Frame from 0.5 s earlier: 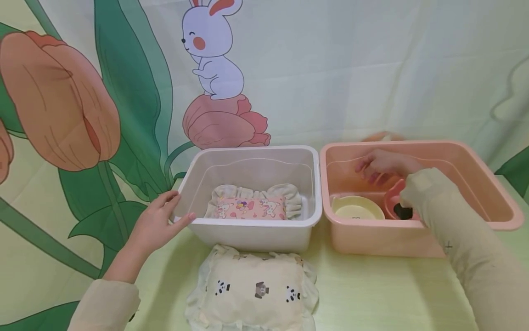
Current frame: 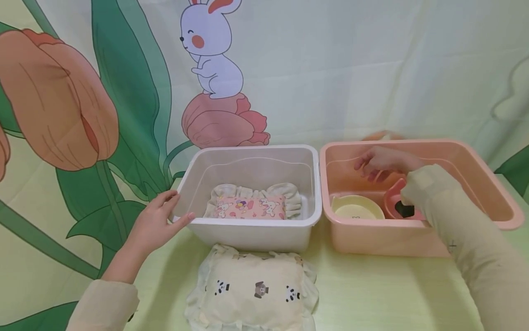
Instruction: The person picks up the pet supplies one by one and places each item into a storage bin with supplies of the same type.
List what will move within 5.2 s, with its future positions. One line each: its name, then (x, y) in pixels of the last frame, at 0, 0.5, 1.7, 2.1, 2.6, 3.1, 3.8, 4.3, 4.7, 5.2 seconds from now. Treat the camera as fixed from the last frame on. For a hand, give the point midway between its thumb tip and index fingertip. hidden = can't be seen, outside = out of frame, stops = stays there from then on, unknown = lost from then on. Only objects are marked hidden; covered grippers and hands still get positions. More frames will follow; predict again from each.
right hand: (344, 171) (347, 167) (347, 166) (347, 164) (346, 166) (351, 173) (346, 186) (343, 194) (339, 199) (334, 206)

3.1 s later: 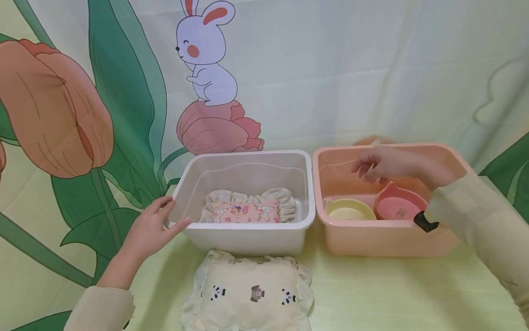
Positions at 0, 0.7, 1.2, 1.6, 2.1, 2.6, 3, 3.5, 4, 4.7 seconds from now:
right hand: (342, 176) (338, 188) (335, 196) (332, 200) (327, 207) (325, 211) (320, 219) (317, 224) (314, 230) (308, 242)

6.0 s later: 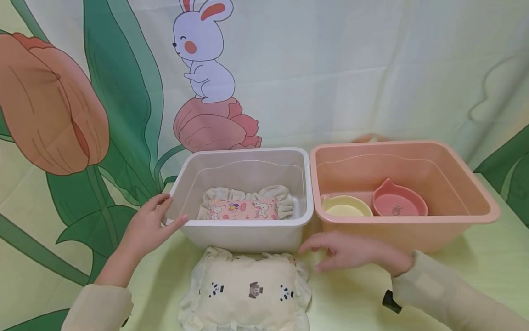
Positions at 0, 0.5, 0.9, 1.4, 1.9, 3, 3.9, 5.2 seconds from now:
right hand: (296, 251) (292, 253) (290, 255) (287, 256) (280, 261) (271, 261) (270, 263) (271, 273)

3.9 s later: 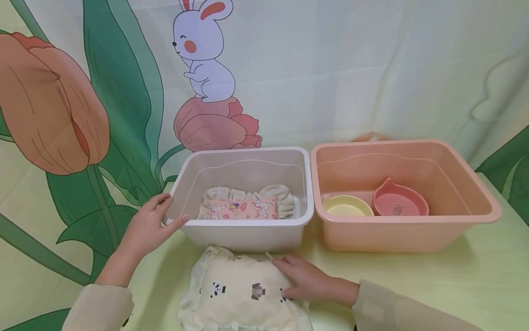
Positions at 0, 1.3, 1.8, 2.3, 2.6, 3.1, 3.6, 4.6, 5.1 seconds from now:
right hand: (270, 263) (272, 273) (275, 271) (277, 271) (279, 272) (281, 269) (282, 268) (285, 262) (286, 252)

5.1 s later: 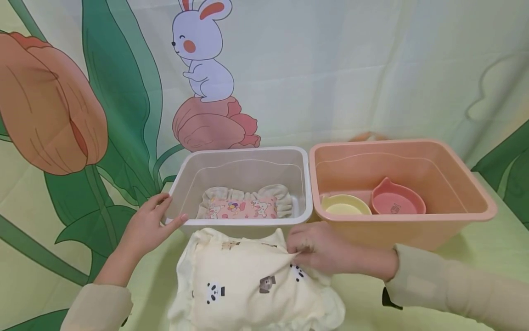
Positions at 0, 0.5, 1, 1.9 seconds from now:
cream ruffled pillow with animal prints: (255, 284) (256, 280) (252, 270) (254, 243)
right hand: (285, 251) (287, 247) (284, 235) (282, 209)

